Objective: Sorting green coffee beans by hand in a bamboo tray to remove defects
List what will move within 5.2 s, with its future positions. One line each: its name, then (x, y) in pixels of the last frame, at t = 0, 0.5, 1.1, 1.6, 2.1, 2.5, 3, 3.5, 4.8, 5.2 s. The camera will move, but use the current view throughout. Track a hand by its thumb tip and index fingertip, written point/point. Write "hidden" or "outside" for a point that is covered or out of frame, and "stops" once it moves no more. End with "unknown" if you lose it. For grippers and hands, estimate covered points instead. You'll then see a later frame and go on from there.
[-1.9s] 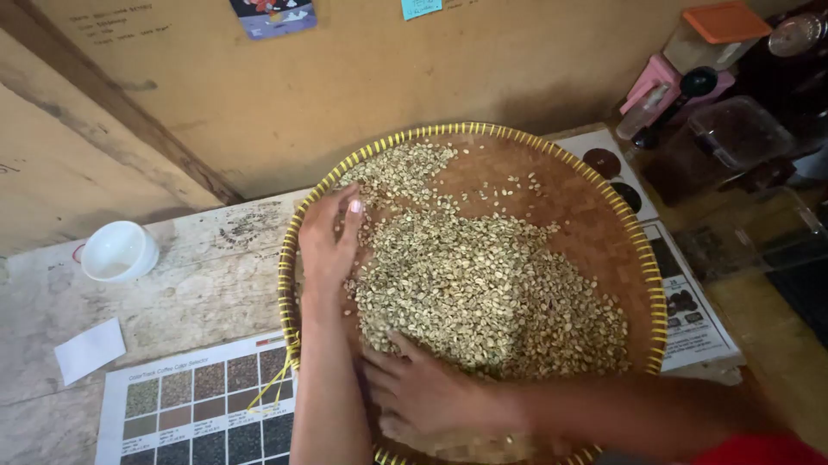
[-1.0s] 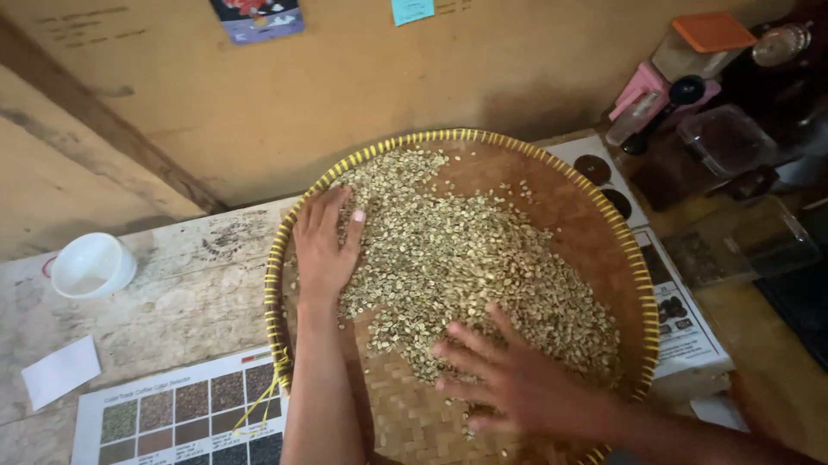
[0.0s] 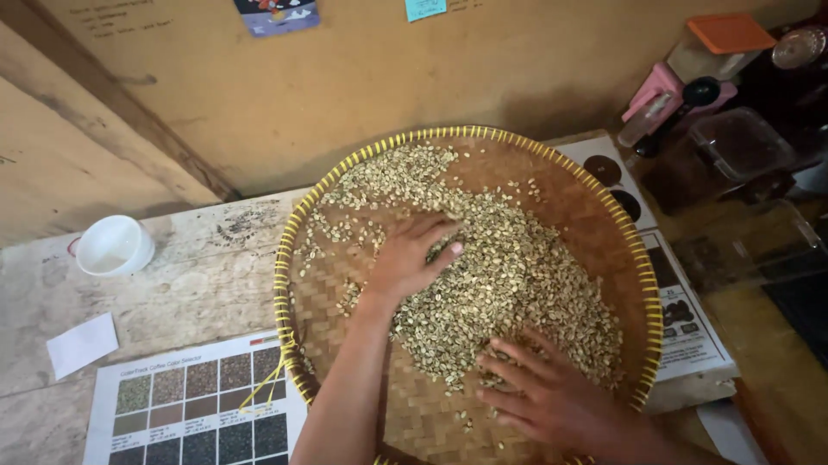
pile of green coffee beans: (492, 278) (472, 292) (478, 270) (476, 261) (480, 273) (490, 267) (487, 266) (495, 270) (496, 282) (498, 281)
left hand: (464, 249)/(465, 223) (352, 197)/(358, 185) (314, 198)/(326, 175) (270, 206)/(282, 176) (280, 205)/(291, 178) (265, 210)/(277, 182) (261, 205)/(274, 177) (267, 205)/(282, 179) (466, 260)/(466, 244) (462, 252)/(464, 231)
right hand: (495, 422)/(480, 389) (418, 232)/(417, 197) (314, 270)/(317, 247) (346, 352)/(339, 332) (374, 413)/(333, 377) (315, 297)/(320, 258) (353, 356)/(333, 319) (332, 241)/(340, 207) (539, 320)/(531, 304) (506, 362)/(505, 359)

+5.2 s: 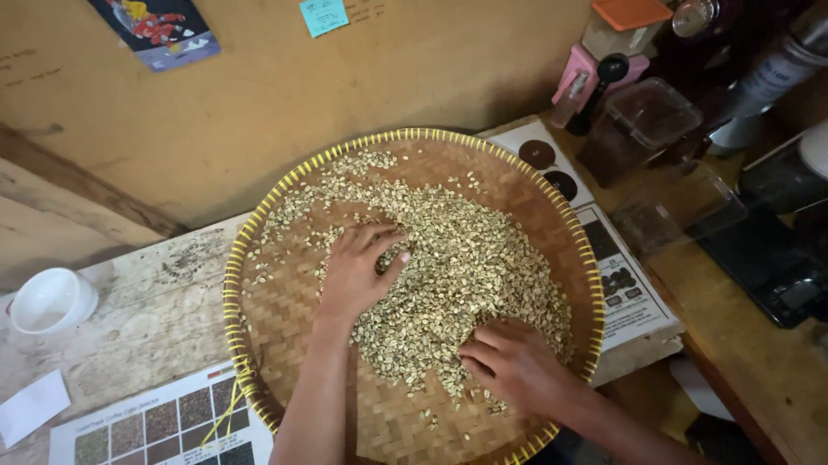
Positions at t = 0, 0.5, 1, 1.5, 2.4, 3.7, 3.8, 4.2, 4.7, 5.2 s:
left hand: (407, 255)/(407, 234) (408, 253)/(407, 228) (406, 252)/(404, 228) (403, 247)/(399, 222) (398, 242)/(395, 219) (396, 244)/(392, 219) (398, 244)/(393, 219) (399, 249)/(396, 228) (384, 242)/(382, 220) (363, 232)/(359, 211)
right hand: (462, 356)/(461, 353) (459, 367)/(460, 360) (494, 370)/(491, 373) (437, 373)/(431, 368) (439, 373)/(442, 382) (476, 337)/(483, 350) (488, 340)/(501, 356) (688, 180)/(679, 190) (449, 435)/(436, 416) (429, 383)/(390, 358)

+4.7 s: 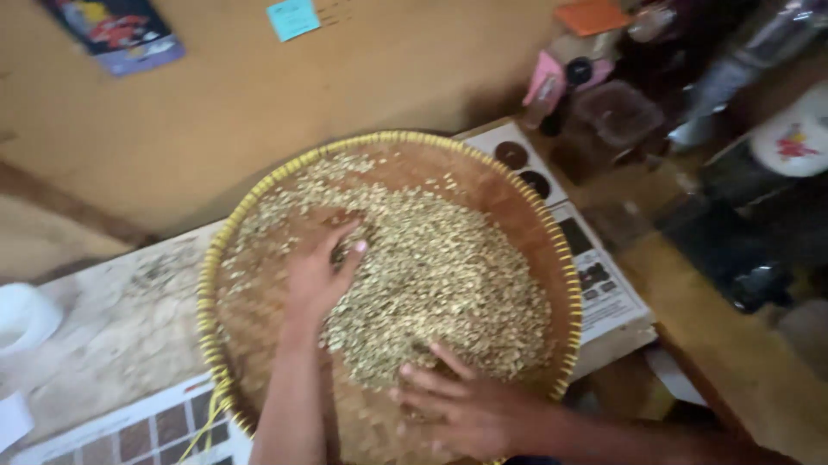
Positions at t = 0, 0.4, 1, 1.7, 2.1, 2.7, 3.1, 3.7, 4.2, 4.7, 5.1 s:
pile of green coffee beans: (430, 278) (427, 274) (425, 269) (425, 270) (426, 277) (428, 290) (440, 296) (414, 302) (414, 305) (421, 307) (425, 301)
left hand: (361, 245)/(358, 223) (339, 235)/(334, 214) (315, 235)/(307, 213) (317, 232)/(310, 210) (319, 234)/(312, 214) (357, 243)/(341, 217) (397, 252)/(403, 246) (269, 224)/(278, 211) (269, 224)/(275, 211) (268, 224)/(282, 212) (329, 234)/(334, 215)
right hand: (432, 435)/(418, 417) (411, 384)/(370, 362) (349, 300)/(348, 275) (420, 336)/(406, 322) (425, 298)/(413, 268) (412, 282)/(401, 269) (438, 230)/(434, 196) (369, 273)/(357, 269) (306, 230)/(302, 203) (386, 290)/(366, 296) (440, 317)/(411, 294)

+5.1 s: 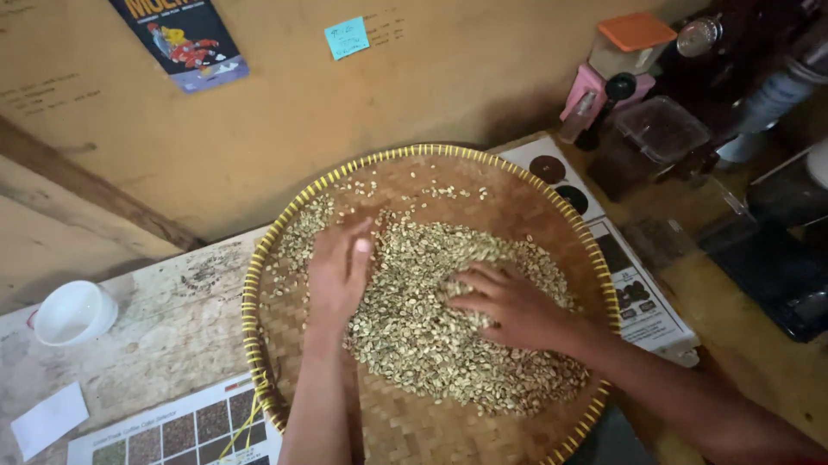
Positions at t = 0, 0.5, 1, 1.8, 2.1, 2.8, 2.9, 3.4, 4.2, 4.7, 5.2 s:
pile of green coffee beans: (455, 313) (455, 313) (458, 311) (458, 311) (458, 311) (458, 311) (458, 311) (458, 311) (454, 298) (456, 293) (449, 302)
left hand: (365, 244)/(371, 226) (441, 291)/(447, 274) (414, 271)/(423, 259) (412, 266)/(422, 255) (412, 265)/(422, 254) (414, 270)/(422, 257) (414, 271)/(420, 258) (406, 261)/(403, 240) (345, 237)/(345, 225) (321, 236)/(321, 226) (329, 234)/(330, 225)
right hand: (472, 329)/(444, 305) (494, 320)/(488, 312) (468, 343)/(466, 340) (465, 348)/(465, 347) (475, 343)/(474, 344) (533, 317)/(528, 322) (588, 280)/(582, 269) (662, 247)/(658, 227) (398, 394)/(381, 374) (365, 321)/(367, 286) (471, 278)/(469, 248)

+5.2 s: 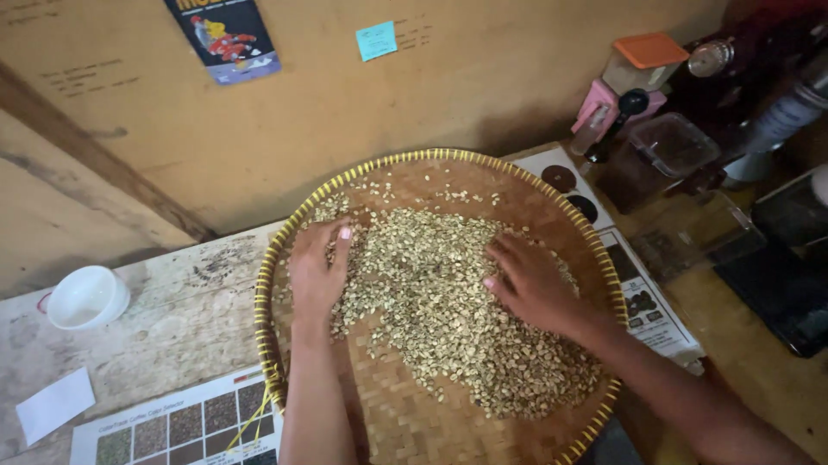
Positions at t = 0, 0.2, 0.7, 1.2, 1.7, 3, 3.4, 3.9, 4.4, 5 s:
right hand: (484, 281)/(483, 252) (468, 321)/(457, 286) (489, 326)/(478, 285) (474, 304)/(469, 275) (454, 292)/(439, 291) (436, 241)/(429, 245) (422, 267)/(422, 274) (414, 255)/(413, 261) (584, 249)/(578, 252) (564, 312)/(565, 312)

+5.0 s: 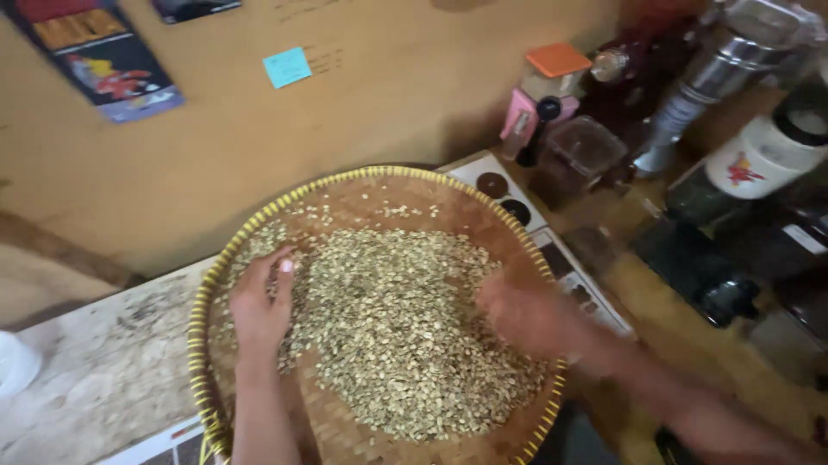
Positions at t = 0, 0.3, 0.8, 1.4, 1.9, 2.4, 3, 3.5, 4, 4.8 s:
pile of green coffee beans: (408, 325) (409, 312) (403, 308) (411, 308) (413, 294) (402, 302) (408, 302) (401, 311) (407, 314) (408, 318)
left hand: (288, 262)/(289, 247) (284, 263)/(287, 249) (250, 260)/(250, 243) (231, 261)/(232, 246) (237, 266)/(240, 250) (240, 264)/(244, 249) (251, 264)/(253, 250) (258, 261)/(254, 249) (233, 259)/(230, 245) (225, 257)/(230, 242)
right hand: (502, 313)/(503, 313) (406, 434)/(362, 419) outside/(307, 454) (337, 326)/(334, 301) (389, 345)/(337, 326) (434, 385)/(420, 378) (505, 400)/(501, 407) (430, 302)/(416, 282) (365, 238)/(352, 220) (280, 274)/(262, 252)

